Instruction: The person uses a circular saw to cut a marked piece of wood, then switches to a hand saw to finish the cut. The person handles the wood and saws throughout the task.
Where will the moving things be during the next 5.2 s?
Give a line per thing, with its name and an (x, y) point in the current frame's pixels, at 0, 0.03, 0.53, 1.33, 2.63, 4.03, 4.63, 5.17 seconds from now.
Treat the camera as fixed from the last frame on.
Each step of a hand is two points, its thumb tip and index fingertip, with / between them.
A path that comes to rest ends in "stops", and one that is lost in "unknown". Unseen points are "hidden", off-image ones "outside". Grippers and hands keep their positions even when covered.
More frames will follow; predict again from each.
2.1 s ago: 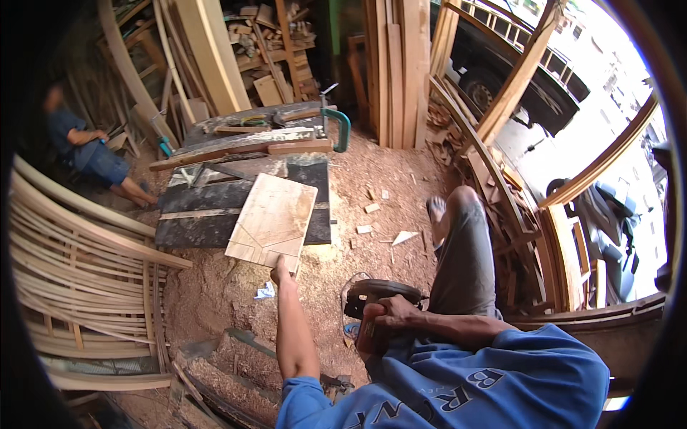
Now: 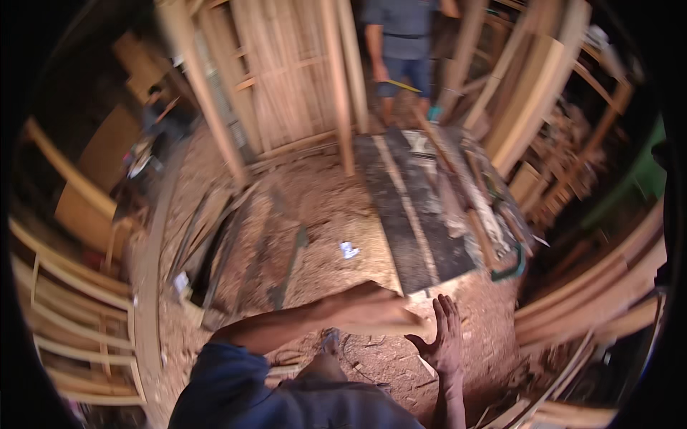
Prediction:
marked wooden board: (381, 320) (373, 325) (448, 278) (459, 246) (461, 239) (460, 247) (459, 255) (445, 270)
hand saw with wooden handle: hidden hidden (213, 213) hidden (443, 121) (459, 269) (437, 239) (370, 156)
left hand: (390, 321)/(404, 305) (392, 332)/(407, 319) (298, 306)/(295, 309) (205, 229)/(210, 229) (397, 147)/(391, 146) (479, 264)/(472, 265) (469, 281)/(488, 281) (439, 275)/(450, 286)
right hand: (419, 339)/(442, 310) (403, 337)/(424, 304) (479, 283)/(487, 274) (481, 287)/(493, 279) (450, 278)/(466, 277) (405, 230)/(417, 238) (413, 193)/(408, 195) (359, 129)/(355, 142)

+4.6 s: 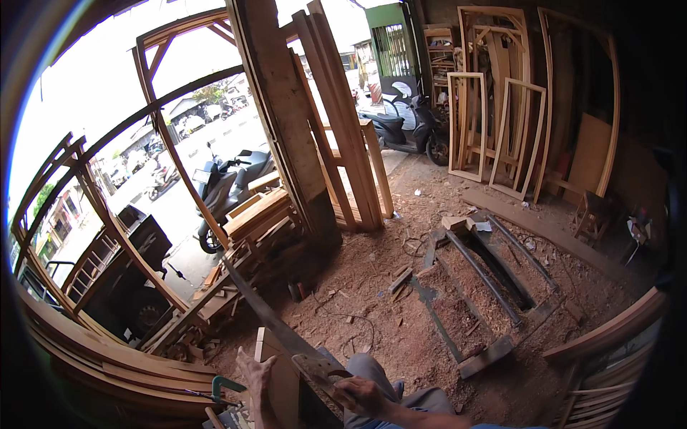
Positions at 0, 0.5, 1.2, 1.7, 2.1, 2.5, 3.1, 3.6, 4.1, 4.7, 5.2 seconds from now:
marked wooden board: (279, 381) (290, 362) (292, 364) (288, 356) (286, 358) (286, 356) (284, 356) (284, 356) (284, 358) (280, 364) (275, 369)
hand saw with wooden handle: (292, 343) (357, 317) (405, 298) (363, 335) (330, 356) (328, 360) (324, 363) (339, 373) (340, 375) (321, 363) (297, 346)
left hand: (264, 353)/(247, 354) (293, 356)/(281, 348) (299, 350)/(283, 346) (291, 339)/(282, 332) (293, 346)/(281, 341) (293, 345)/(283, 336) (290, 344)/(281, 336) (290, 345)/(284, 332) (289, 345)/(281, 336) (282, 347)/(272, 339) (285, 347)/(273, 341)
right hand: (334, 397)/(337, 386) (413, 386)/(409, 374) (444, 367)/(443, 370) (412, 382)/(419, 385) (376, 397)/(377, 400) (368, 400)/(374, 401) (364, 404)/(371, 406) (380, 409)/(389, 410) (380, 410)/(386, 412) (359, 392)/(365, 394) (324, 369)/(332, 373)

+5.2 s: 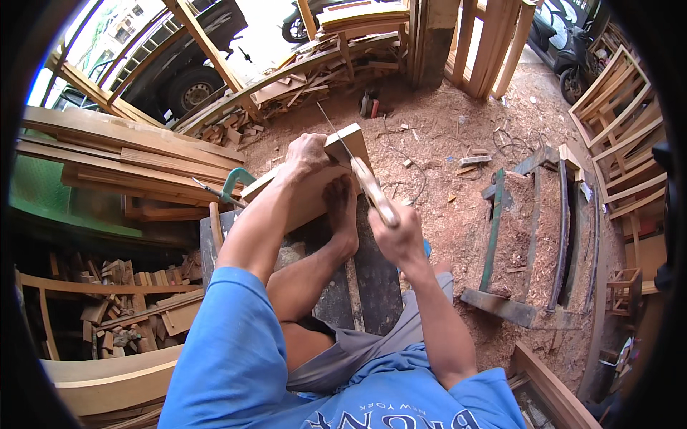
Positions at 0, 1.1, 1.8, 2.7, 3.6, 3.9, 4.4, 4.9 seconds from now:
marked wooden board: (310, 182) (308, 184) (309, 188) (313, 181) (325, 172) stops
hand saw with wooden handle: (359, 168) (366, 177) (383, 208) (419, 223) (450, 271) (439, 243) (386, 231) (374, 221)
left hand: (336, 161)/(325, 147) (329, 160)/(320, 147) (329, 162)/(318, 146) (324, 152)/(315, 144) (333, 138)/(329, 131) (333, 136)/(329, 129) (286, 126)/(289, 114) (294, 120)/(291, 110)
right hand: (376, 217)/(381, 227) (394, 238)/(402, 250) (408, 279)/(411, 279) (445, 305)/(449, 314) (472, 349)/(480, 355) (460, 326)/(463, 330) (424, 320)/(437, 327) (406, 304)/(416, 300)

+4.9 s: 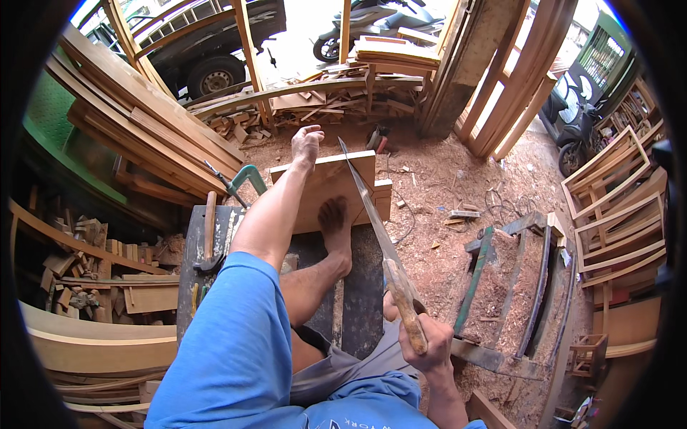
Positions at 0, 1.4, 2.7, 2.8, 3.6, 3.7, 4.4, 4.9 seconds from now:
hand saw with wooden handle: (386, 247) (392, 260) (385, 261) (391, 270) (386, 261) (375, 237) (383, 253) (430, 317)
left hand: (321, 136)/(320, 125) (358, 172)/(347, 162) (341, 176)/(338, 166) (341, 176)/(338, 166) (343, 174)/(340, 164) (343, 174)/(341, 163) (348, 176)/(346, 164) (357, 172)/(350, 159)
right hand: (402, 328)/(411, 325) (398, 341)/(407, 342) (386, 313)/(396, 315) (392, 332)/(402, 333) (386, 314)/(395, 311) (374, 287)/(385, 288) (384, 309)/(393, 310) (456, 409)/(453, 418)

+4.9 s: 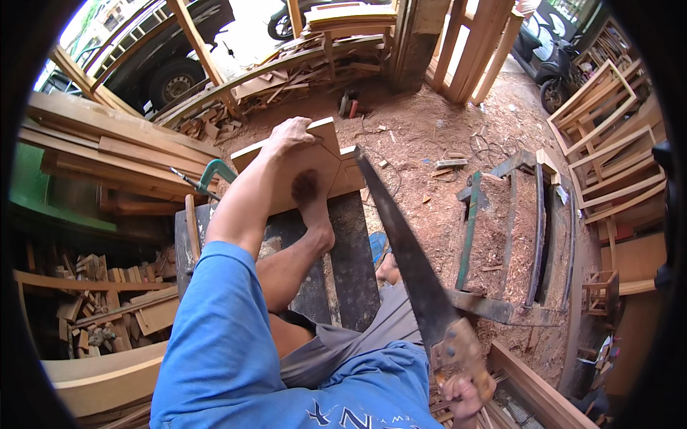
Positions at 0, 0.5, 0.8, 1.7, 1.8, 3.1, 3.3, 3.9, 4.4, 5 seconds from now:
marked wooden board: (305, 168) (302, 167) (302, 169) (304, 170) (304, 170) (277, 123) (273, 139) (369, 224) (277, 189) (255, 218)
hand saw with wooden handle: (419, 279) (415, 228) (432, 229) (424, 277) (425, 281) (341, 223) (332, 226) (331, 233) stops
angled wooden offcut: hidden (324, 135) (327, 127) (314, 122) (315, 122) (214, 97) (212, 109) (404, 178) (557, 289) (552, 300)
left hand: (320, 141)/(311, 129) (320, 127)/(309, 134) (309, 115)/(306, 129) (320, 120)/(305, 122) (319, 120)/(305, 122) (203, 109)/(208, 114) (218, 129)/(220, 126) (397, 174)/(390, 155) (243, 119)/(243, 132) (213, 153)/(216, 173)
right hand: (462, 377)/(461, 386) (461, 295)/(456, 307) (468, 297)/(463, 310) (437, 354)/(446, 357) (439, 362)/(448, 365) (357, 271)/(354, 263) (346, 275)/(347, 272) (394, 205)/(398, 184) (560, 290)/(556, 289) (507, 270)/(507, 264)

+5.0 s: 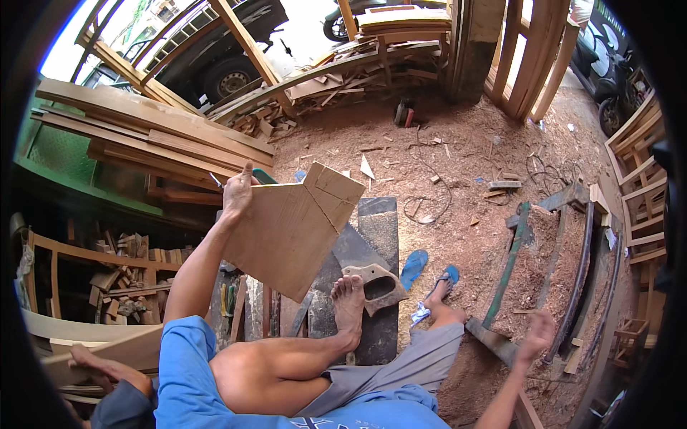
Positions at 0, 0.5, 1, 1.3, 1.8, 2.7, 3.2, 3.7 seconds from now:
marked wooden board: (288, 231) (316, 238) (325, 242) (330, 237) (346, 182) (341, 193) stops
hand saw with wooden handle: (360, 263) (375, 277) (446, 265) (485, 277) (504, 207) (374, 251) (361, 253) (371, 286)
left hand: (249, 164)/(254, 182) (314, 171)/(310, 185) (334, 179)/(326, 185) (343, 178)/(329, 187) (281, 185)/(297, 194) (314, 160)/(308, 155) (316, 151)/(312, 153) (315, 145)/(314, 149)
right hand: (535, 319)/(538, 312) (387, 311)/(382, 300) (464, 335)/(473, 338) (472, 341)/(476, 345) (464, 335)/(471, 325) (387, 356)/(398, 356) (372, 361)/(381, 363) (390, 403)/(393, 398)

